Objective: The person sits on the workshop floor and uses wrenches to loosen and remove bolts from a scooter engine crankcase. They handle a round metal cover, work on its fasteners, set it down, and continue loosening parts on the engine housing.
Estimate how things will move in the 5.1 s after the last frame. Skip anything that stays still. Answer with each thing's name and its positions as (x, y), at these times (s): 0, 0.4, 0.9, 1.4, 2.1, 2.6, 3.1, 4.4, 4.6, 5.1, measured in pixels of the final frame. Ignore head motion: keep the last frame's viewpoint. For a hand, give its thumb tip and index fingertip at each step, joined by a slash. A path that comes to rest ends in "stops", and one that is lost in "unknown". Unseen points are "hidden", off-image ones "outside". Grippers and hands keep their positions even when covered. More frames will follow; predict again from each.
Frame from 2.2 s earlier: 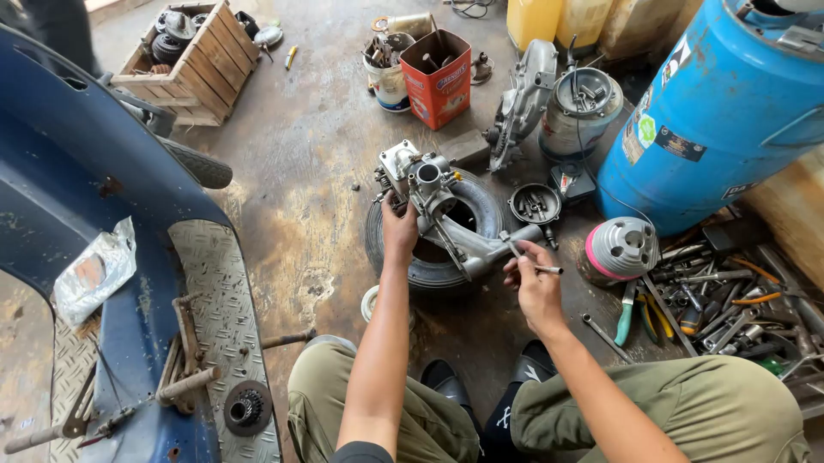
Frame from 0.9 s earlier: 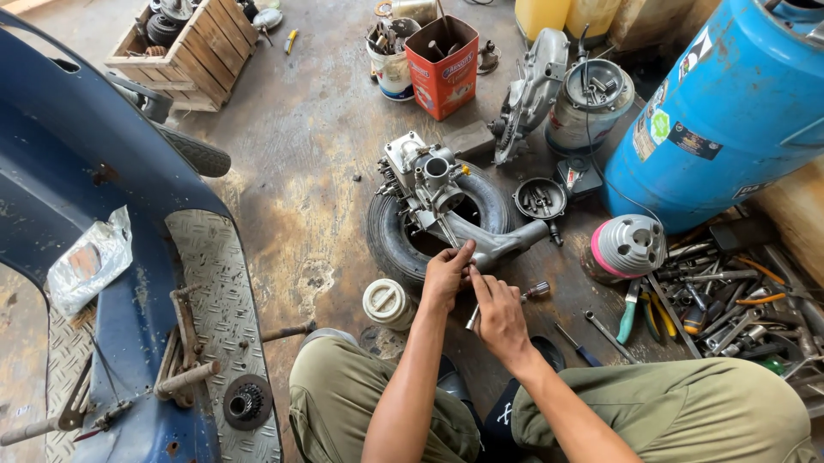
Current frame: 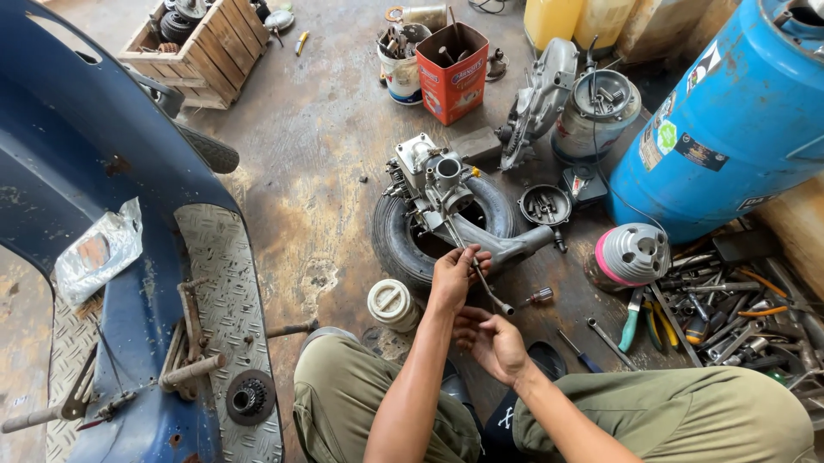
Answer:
right hand: (483, 325)/(459, 311) (496, 301)/(481, 295) (505, 305)/(500, 276) (488, 311)/(494, 290) (497, 308)/(482, 289) (497, 317)/(464, 318) (519, 294)/(467, 306) (502, 314)/(469, 323) (511, 301)/(464, 312) (510, 294)/(476, 296)

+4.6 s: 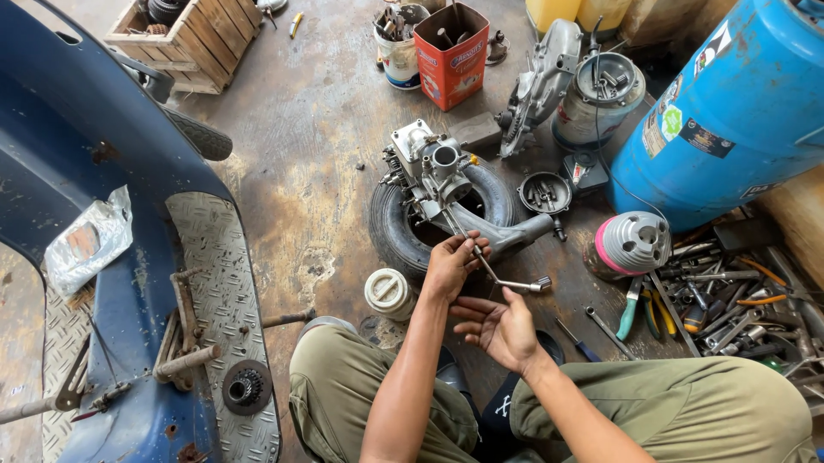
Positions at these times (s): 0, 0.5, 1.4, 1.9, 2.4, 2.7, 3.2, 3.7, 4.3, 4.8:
right hand: (509, 289)/(461, 301) (508, 282)/(473, 284) (494, 297)/(476, 279) (487, 308)/(464, 313) (517, 286)/(467, 307) (517, 289)/(469, 300) (518, 277)/(476, 291) (481, 295)/(487, 274) (503, 297)/(492, 261) (494, 286)/(497, 276)

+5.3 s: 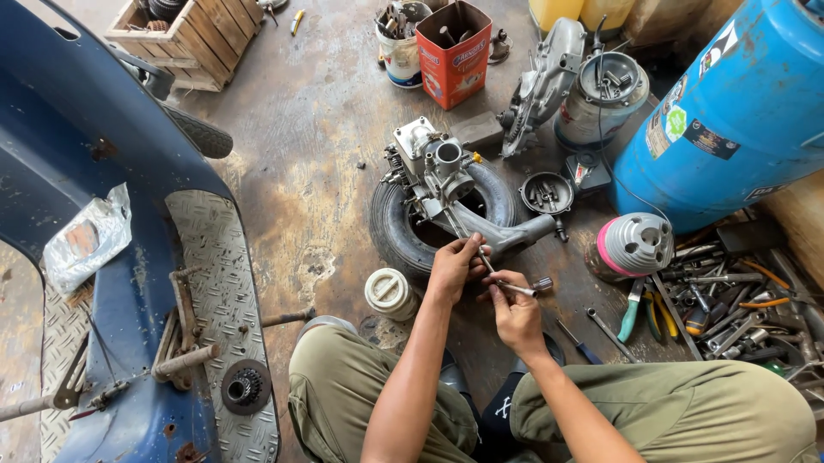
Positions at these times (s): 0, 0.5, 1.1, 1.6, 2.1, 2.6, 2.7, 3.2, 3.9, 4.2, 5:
right hand: (492, 287)/(491, 278) (511, 298)/(497, 263) (496, 285)/(492, 271) (493, 293)/(479, 282) (494, 292)/(485, 323) (487, 295)/(491, 275) (490, 294)/(492, 273) (507, 296)/(517, 253) (485, 292)/(492, 283) (489, 296)/(477, 288) (511, 293)/(490, 313)

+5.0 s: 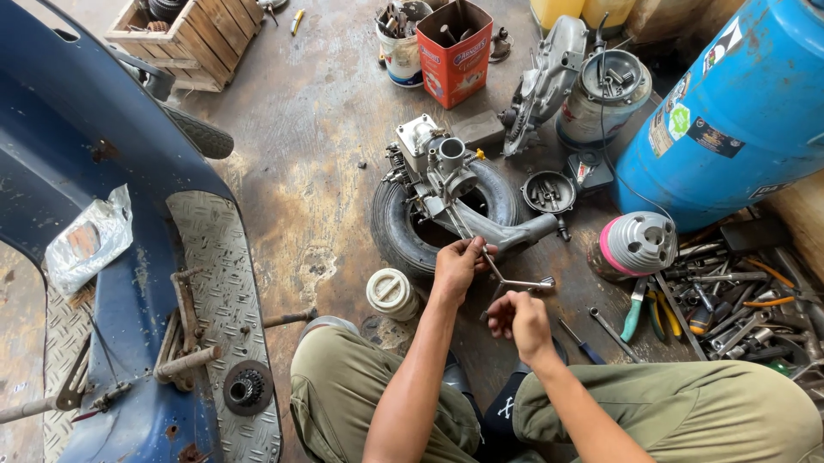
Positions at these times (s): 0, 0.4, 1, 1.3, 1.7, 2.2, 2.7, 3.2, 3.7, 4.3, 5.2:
Y-shaped socket wrench: (502, 282) (501, 281) (497, 280) (496, 283) (496, 283) (491, 287) (495, 287) (520, 257) (554, 252) (543, 258) (536, 257)
scooter engine crankcase: (455, 193) (455, 193) (455, 193) (455, 193) (455, 193) (455, 193) (455, 193) (453, 198) (453, 202) (448, 213) (439, 208)
long metal stud bolt: (458, 221) (457, 222) (458, 222) (458, 221) (458, 221) (454, 225) (454, 224) (456, 225) (459, 228) (449, 236) (440, 232)
left hand: (479, 236)/(481, 242) (473, 239)/(483, 239) (480, 235)/(485, 239) (481, 232)/(480, 240) (476, 232)/(480, 240) (474, 238)/(477, 247) (474, 238)/(477, 245) (479, 237)/(478, 248) (480, 241)/(473, 251) (466, 252)/(457, 260) (457, 246)/(453, 251)
right hand: (513, 293)/(491, 313) (521, 278)/(483, 308) (503, 283)/(489, 282) (488, 292)/(493, 273) (488, 288)/(487, 270) (487, 295)/(485, 266) (493, 297)/(479, 286) (504, 251)/(509, 231) (543, 232)/(558, 238) (532, 231)/(530, 250) (516, 243)/(509, 245)

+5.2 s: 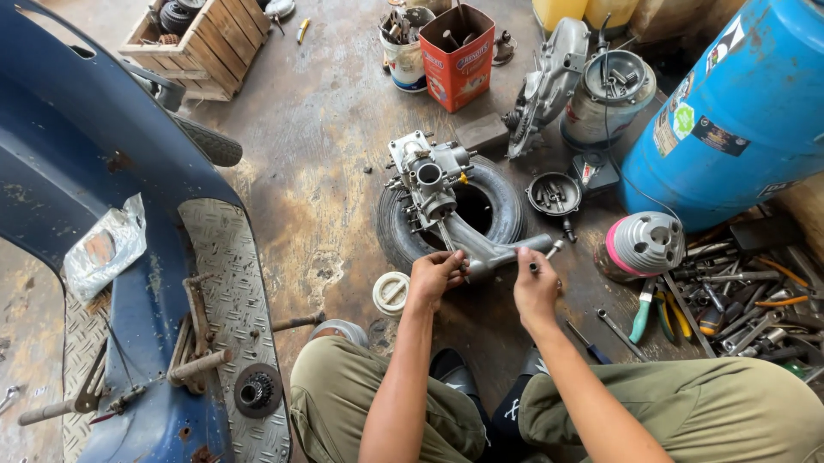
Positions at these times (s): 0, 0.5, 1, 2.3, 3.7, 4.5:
Y-shaped socket wrench: (542, 261) (525, 272) (521, 275) (513, 282) stops
right hand: (521, 248)/(515, 250) (503, 266)/(496, 261) (504, 268)/(501, 253) (509, 283)/(514, 268) stops

